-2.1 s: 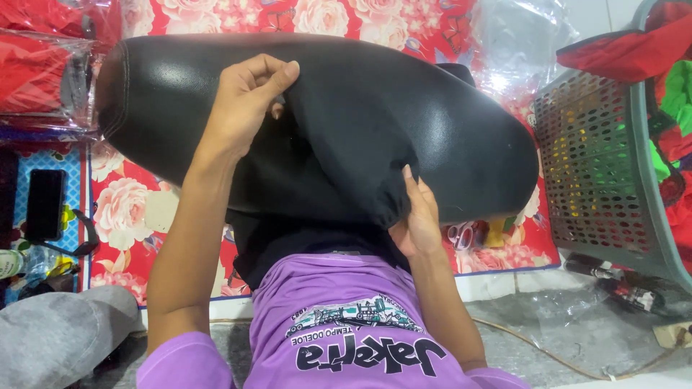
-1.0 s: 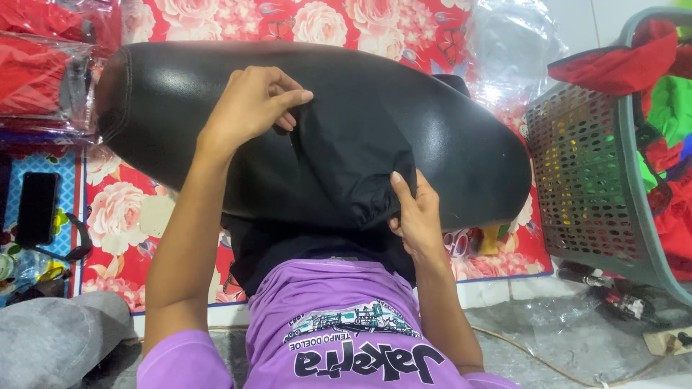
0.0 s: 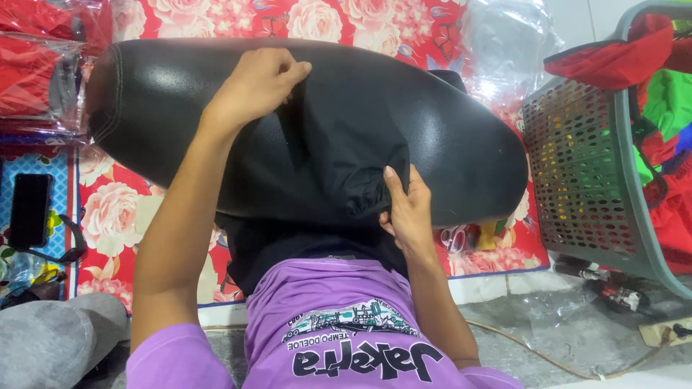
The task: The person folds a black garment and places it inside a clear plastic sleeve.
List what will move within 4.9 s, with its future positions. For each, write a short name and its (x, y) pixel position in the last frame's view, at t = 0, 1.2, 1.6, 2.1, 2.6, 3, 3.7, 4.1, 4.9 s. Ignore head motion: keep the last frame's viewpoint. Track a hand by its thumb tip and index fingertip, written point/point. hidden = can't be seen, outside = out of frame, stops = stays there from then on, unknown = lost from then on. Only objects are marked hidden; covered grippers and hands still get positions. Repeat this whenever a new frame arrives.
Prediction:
black garment: (353, 138) (349, 139) (357, 143) (355, 150) (361, 158) (369, 132) (379, 94) (391, 36) outside
left hand: (303, 68)/(288, 91) (302, 76)/(286, 89) (345, 73)/(325, 74) (364, 61)/(360, 82) (355, 97)/(350, 101) (342, 74)/(334, 86) (319, 56)/(332, 65) outside outside
right hand: (388, 170)/(384, 174) (386, 167)/(380, 171) (387, 168)/(380, 172) (409, 171)/(398, 171) (432, 153)/(419, 148) (425, 145)/(424, 127) (439, 105)/(437, 88) (460, 36)/(453, 20) outside

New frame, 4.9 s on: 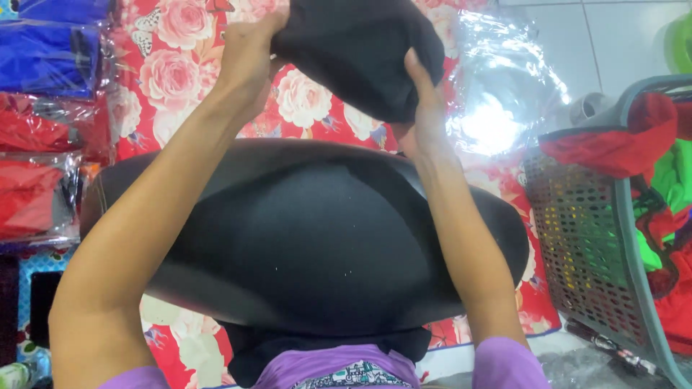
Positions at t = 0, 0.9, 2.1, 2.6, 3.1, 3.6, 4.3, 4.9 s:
black garment: (359, 52) (350, 44) (362, 40) (352, 49) (357, 49) (347, 57) (334, 88) (391, 83)
left hand: (280, 13)/(301, 31) (279, 30)/(288, 40) (280, 49)/(269, 44) (278, 64)/(262, 48) (292, 37)/(293, 45) (275, 22)/(296, 40) (299, 63)/(287, 63) (410, 29)/(411, 9)
right hand: (412, 60)/(397, 50) (402, 69)/(406, 62) (413, 67)/(404, 58) (407, 74)/(397, 61) (408, 70)/(395, 64) (397, 75)/(386, 70) (378, 92)/(380, 85) (410, 94)/(406, 81)

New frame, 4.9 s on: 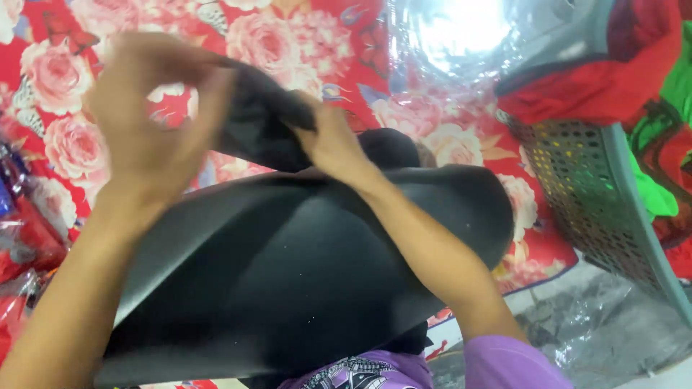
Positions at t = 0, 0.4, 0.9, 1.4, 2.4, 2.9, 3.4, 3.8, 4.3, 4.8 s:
black garment: (259, 117) (256, 105) (250, 109) (249, 99) (231, 122) (257, 97) (260, 90) (265, 235) (320, 303) (347, 329)
clear plastic sleeve: hidden hidden hidden hidden (445, 17) (371, 56) (206, 144) (174, 342) outside (204, 354)
left hand: (223, 71)/(200, 54) (432, 27)/(429, 27) (422, 73)/(422, 63) (430, 58)/(429, 60) (431, 23)/(425, 26) unknown
right hand: (288, 121)/(278, 105) (299, 145)/(282, 102) (288, 134)/(266, 99) (292, 139)/(272, 96) (294, 146)/(290, 121) (283, 117)/(288, 96) (310, 103)/(314, 87) (319, 233)/(309, 203) (361, 312)/(354, 286) (392, 332)/(386, 310)

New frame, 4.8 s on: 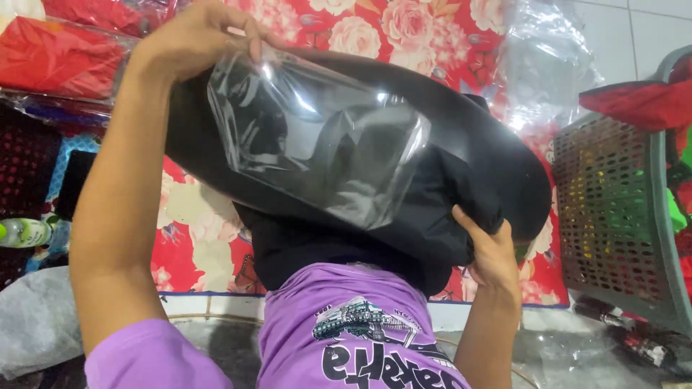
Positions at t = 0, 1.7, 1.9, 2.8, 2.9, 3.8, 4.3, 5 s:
black garment: (416, 200) (411, 183) (468, 188) (509, 200) (502, 207) (416, 224) (407, 217) (413, 211)
clear plastic sleeve: (316, 135) (295, 133) (298, 130) (312, 126) (315, 126) (299, 114) (281, 119) (279, 124)
left hand: (256, 55)/(254, 56) (295, 69)/(295, 50) (337, 160)/(334, 130) (363, 195)/(366, 197) (353, 188)/(356, 195) (344, 170)/(349, 166) (345, 175)/(356, 155) (345, 178)/(374, 165)
right hand: (460, 213)/(459, 199) (457, 212)/(464, 203) (509, 224)/(517, 213) (543, 240)/(554, 236) (537, 243)/(552, 236) (459, 246)/(469, 228) (455, 237)/(465, 220) (458, 224)/(466, 211)

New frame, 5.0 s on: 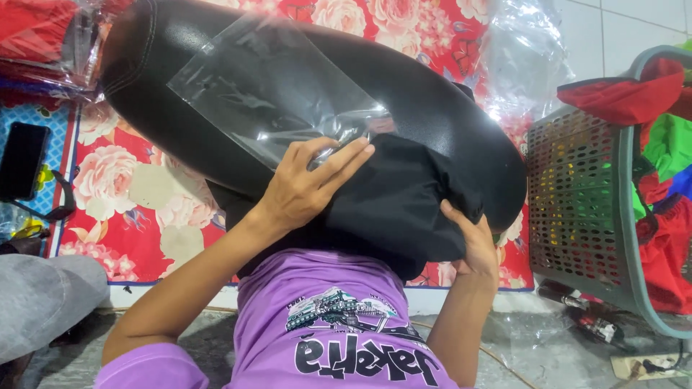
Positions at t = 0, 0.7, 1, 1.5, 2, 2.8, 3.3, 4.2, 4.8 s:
black garment: (402, 197) (403, 184) stops
left hand: (344, 156)/(375, 143) (327, 177)/(354, 158) (336, 220)/(324, 227) (351, 182)/(360, 186) (324, 189)/(336, 197) (325, 193)/(303, 217) (308, 178)/(298, 174) (315, 188)/(303, 170) (319, 192)/(308, 180)
right hand: (446, 209)/(454, 197) (443, 192)/(451, 188) (438, 185)/(447, 188) (433, 195)/(438, 194) (434, 199)/(444, 189) (439, 190)/(450, 186) (441, 193)/(450, 192) (437, 200)/(447, 191) (440, 196)/(452, 188)

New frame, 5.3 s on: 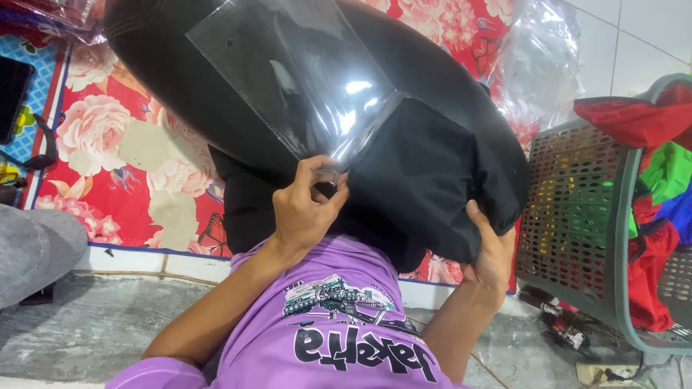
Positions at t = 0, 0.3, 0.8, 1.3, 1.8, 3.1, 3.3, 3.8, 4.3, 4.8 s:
black garment: (432, 178) (423, 182) (422, 186) (424, 189) (421, 184) (403, 170) (405, 171) (399, 170) (397, 169) (390, 169)
clear plastic sleeve: (294, 73) (294, 74) (324, 81) (333, 81) (343, 70) (336, 71) (330, 72) (316, 62) (302, 61) (303, 61)
left hand: (342, 178)/(331, 162) (333, 183)/(331, 162) (355, 157)/(362, 136) (389, 146)/(403, 130) (383, 152)/(401, 134) (329, 151)/(331, 153) (339, 159)/(340, 169) (313, 154)/(313, 145) (306, 145)/(305, 138) (298, 140)/(293, 142)
right hand: (470, 206)/(488, 192) (459, 207)/(476, 193) (458, 204)/(468, 191) (454, 204)/(462, 191) (444, 194)/(452, 185) (440, 170)/(454, 174) (439, 169)/(448, 172) (433, 177)/(439, 179) stops

